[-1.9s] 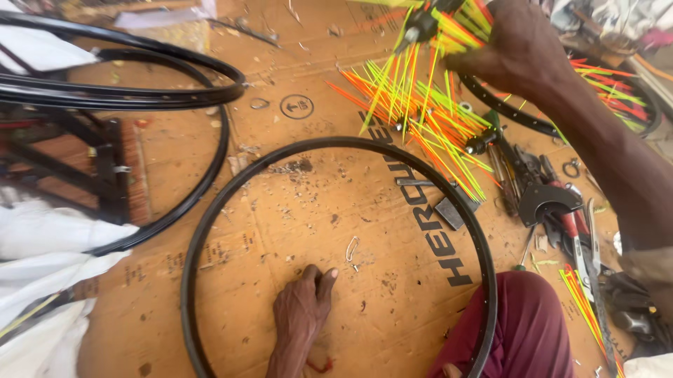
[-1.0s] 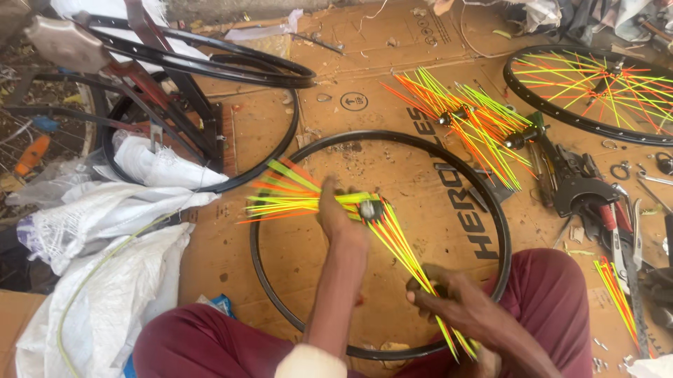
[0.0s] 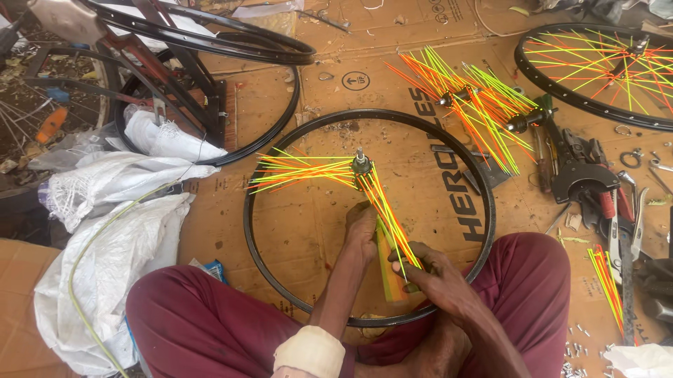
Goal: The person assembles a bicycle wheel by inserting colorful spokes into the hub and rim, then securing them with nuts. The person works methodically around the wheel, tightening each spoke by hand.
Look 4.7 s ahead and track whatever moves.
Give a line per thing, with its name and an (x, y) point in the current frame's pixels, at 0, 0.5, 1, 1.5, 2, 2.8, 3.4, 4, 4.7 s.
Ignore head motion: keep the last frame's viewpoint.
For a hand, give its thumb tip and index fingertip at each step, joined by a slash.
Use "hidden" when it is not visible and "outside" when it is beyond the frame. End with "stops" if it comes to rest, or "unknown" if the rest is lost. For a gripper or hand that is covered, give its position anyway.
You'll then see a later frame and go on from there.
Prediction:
left hand: (383, 198)/(381, 200) (385, 200)/(383, 198) (371, 208)/(371, 208) (372, 183)/(384, 187) (386, 178)/(382, 177) (363, 185)/(347, 180) (368, 195)/(366, 188) (375, 202)/(377, 212) (440, 209)/(403, 199)
right hand: (396, 265)/(392, 260) (397, 262)/(390, 254) (405, 259)/(397, 256) (392, 280)/(394, 274) (435, 217)/(436, 208) (403, 241)/(390, 239) (403, 243)/(390, 237) (405, 244)/(392, 241) (547, 310)/(545, 294)

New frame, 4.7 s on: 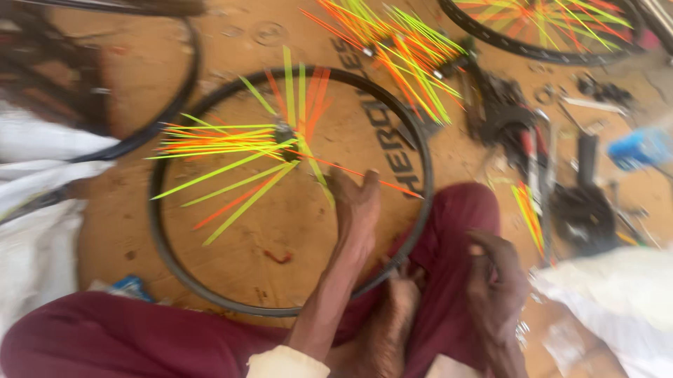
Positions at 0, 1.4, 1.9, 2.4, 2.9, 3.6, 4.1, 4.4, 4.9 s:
black bicycle rim: (291, 189) (291, 189) (291, 189) (291, 189) (291, 189) (281, 177) stops
handful of silver spoke nuts: hidden hidden (527, 277) (525, 277) (496, 256) (425, 249) (439, 225) (432, 228) (432, 229)
left hand: (370, 168)/(331, 162) (400, 181)/(397, 185) (405, 185)/(397, 187) (407, 185)/(400, 186) (406, 186)/(400, 188) (416, 193)/(411, 186) (403, 194)/(399, 196) (397, 195)/(401, 203) (403, 193)/(401, 211)
right hand: (475, 251)/(472, 236) (496, 307)/(501, 286) (527, 282)/(521, 274) (535, 262)/(533, 260) (509, 242)/(502, 236) (421, 241)/(416, 238) (431, 220)/(428, 216) (425, 222)/(424, 215) (425, 224)/(423, 217)

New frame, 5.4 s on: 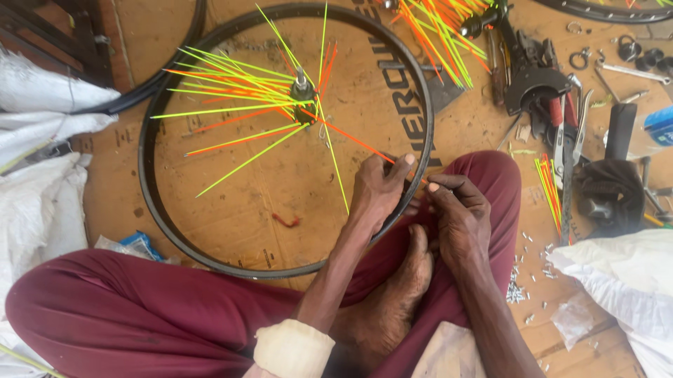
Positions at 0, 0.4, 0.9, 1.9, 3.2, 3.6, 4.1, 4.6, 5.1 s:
wheel hub with neon yellow and orange spokes: (304, 100) (305, 97) (305, 97) (306, 96) (315, 91) stops
black bicycle rim: (286, 141) (288, 142) (288, 142) (296, 133) (313, 136) (312, 136) (309, 133) (298, 134) (299, 137)
handful of silver spoke nuts: (439, 197) (437, 196) (438, 201) (447, 187) (479, 217) (482, 215) (475, 216) (452, 201) (455, 194)
left hand: (413, 155)/(404, 172) (417, 153)/(412, 167) (417, 152)/(404, 164) (379, 202)/(379, 204) (427, 149)/(427, 160) (430, 143)/(428, 156) (433, 142)/(429, 147) (433, 151)/(428, 170) (426, 153)/(424, 169)
right hand: (435, 186)/(433, 179) (434, 183)/(432, 178) (452, 167)/(429, 170) (442, 164)/(448, 151) (500, 195)/(488, 191) (505, 191)/(482, 194) (486, 193)/(476, 189) (454, 182)/(454, 174) (472, 163)/(450, 166)

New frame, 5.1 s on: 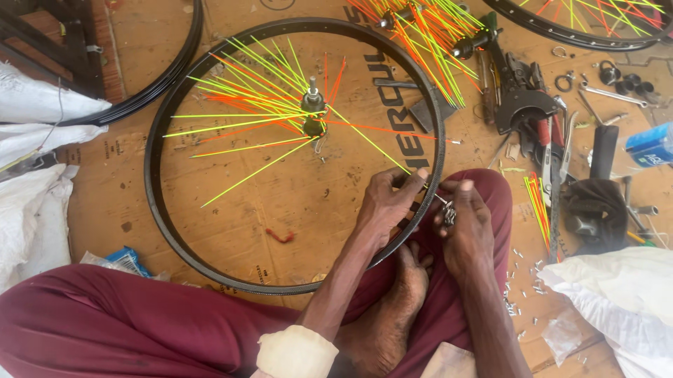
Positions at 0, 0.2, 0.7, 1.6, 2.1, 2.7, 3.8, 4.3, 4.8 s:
black bicycle rim: (294, 155) (295, 155) (296, 156) (304, 155) (309, 154) (308, 155) (311, 143) stops
handful of silver spoke nuts: (449, 214) (442, 223) (448, 217) (426, 222) (431, 220) (432, 220) (451, 189) (468, 228) (461, 236)
left hand: (421, 175)/(419, 189) (421, 167)/(412, 185) (416, 163)/(410, 187) (391, 165)/(393, 175) (284, 133)/(284, 132) (313, 152)/(296, 147) (403, 178)/(403, 184) (418, 158)/(417, 164) (414, 156)/(413, 166)
right hand: (466, 184)/(444, 187) (459, 188)/(436, 190) (448, 195)/(450, 186) (421, 196)/(408, 202) (426, 194)/(419, 200) (425, 194)/(417, 200) (476, 163)/(440, 171) (485, 213)/(472, 205) (472, 217)/(462, 214)

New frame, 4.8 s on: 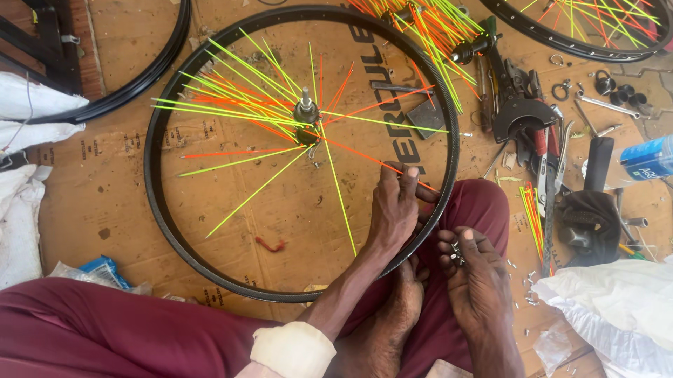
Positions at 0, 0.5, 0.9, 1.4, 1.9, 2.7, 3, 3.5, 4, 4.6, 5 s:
wheel hub with neon yellow and orange spokes: (307, 121) (309, 120) (308, 118) (307, 118) (307, 118) (310, 116) (312, 115) (312, 117) (317, 115) stops
black bicycle rim: (302, 153) (296, 159) (280, 157) (279, 158) (281, 159) (281, 161) (280, 162) (287, 159) (313, 160) (310, 157) (308, 156)
handful of silver spoke nuts: (457, 252) (451, 256) (447, 242) (439, 226) (439, 223) (439, 223) (425, 229) (436, 225) (457, 241) (481, 258) (473, 266)
left hand: (413, 169)/(411, 178) (414, 172)/(408, 179) (415, 173)/(417, 185) (416, 174)/(413, 185) (414, 175)/(411, 189) (405, 166)/(399, 199) (417, 176)/(402, 192) (381, 231)/(381, 230) (431, 184)/(419, 189) (435, 180)/(427, 189) (437, 177)/(431, 188)
right hand: (470, 234)/(459, 229) (462, 235)/(455, 233) (456, 222)/(448, 212) (442, 208)/(445, 200) (441, 193)/(435, 191) (439, 196)/(437, 192) (446, 192)/(415, 207) (446, 195)/(415, 194) (494, 208)/(481, 205) (498, 239)/(486, 235) (485, 241)/(469, 231)

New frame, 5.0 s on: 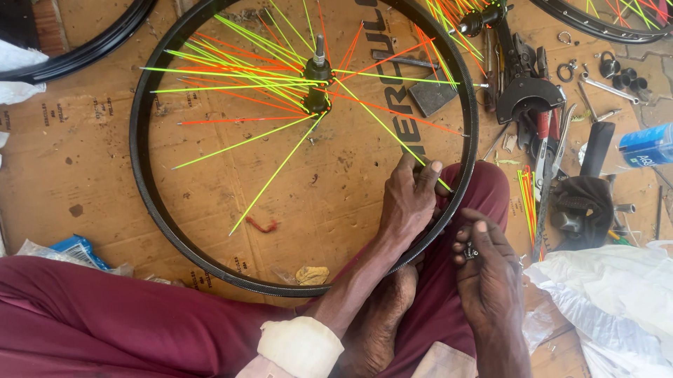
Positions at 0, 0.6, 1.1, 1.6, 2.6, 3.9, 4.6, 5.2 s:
black bicycle rim: (303, 131) (288, 127) (292, 137) (288, 138) (289, 138) (302, 136) stops
handful of silver spoke nuts: (470, 251) (456, 240) (449, 224) (443, 222) hidden hidden hidden hidden
left hand: (440, 159)/(432, 170) (442, 164)/(431, 184) (430, 164)/(427, 183) (427, 169)/(426, 177) (425, 166)/(427, 173) (305, 154)/(285, 137) (297, 136)/(288, 127) (330, 146)/(328, 140)
right hand: (484, 226)/(468, 216) (469, 210)/(458, 202) (451, 205)/(450, 193) (454, 185)/(444, 181) (451, 190)/(452, 184) (427, 194)/(421, 185) stops

